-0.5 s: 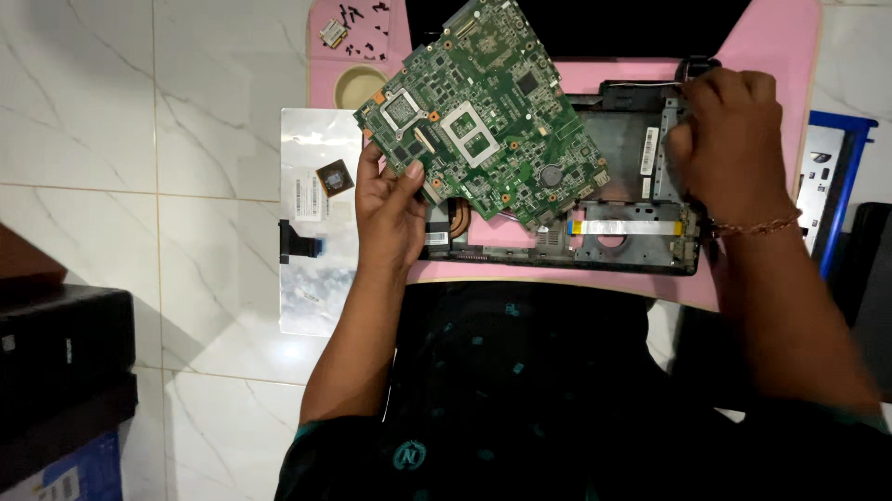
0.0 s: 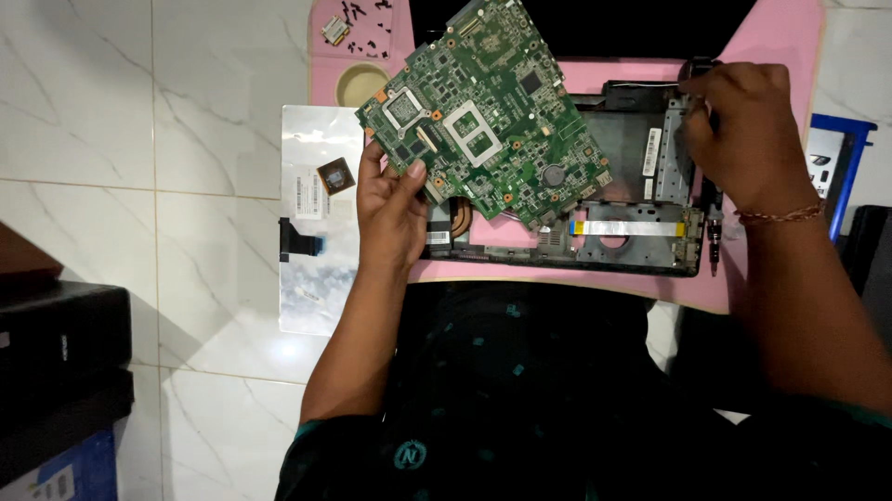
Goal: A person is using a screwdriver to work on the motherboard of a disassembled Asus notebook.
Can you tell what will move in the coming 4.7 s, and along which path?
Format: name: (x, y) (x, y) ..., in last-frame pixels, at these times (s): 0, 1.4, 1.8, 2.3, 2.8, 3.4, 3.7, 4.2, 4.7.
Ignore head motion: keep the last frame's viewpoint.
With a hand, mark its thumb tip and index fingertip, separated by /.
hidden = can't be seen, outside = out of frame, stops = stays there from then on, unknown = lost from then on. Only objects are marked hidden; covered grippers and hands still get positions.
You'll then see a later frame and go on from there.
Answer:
green laptop motherboard: (486, 118) (516, 164) (518, 161) (521, 149) (576, 164) (526, 210) (522, 186) (522, 177) (528, 178)
left hand: (420, 169)/(389, 140) (364, 176)/(435, 152) (441, 191)/(441, 147) (439, 194)/(432, 148) (394, 197)/(456, 165) (460, 200)/(461, 179) (452, 191)/(448, 160) (453, 193)/(437, 150) (460, 195)/(428, 154)
right hand: (700, 111)/(682, 86) (566, 215)/(566, 179) (551, 240)/(539, 220) (618, 199)/(636, 155) (679, 109)/(687, 74) (510, 126)/(490, 100) (615, 142)/(609, 89) (593, 172)/(625, 113) (552, 189)/(630, 90)

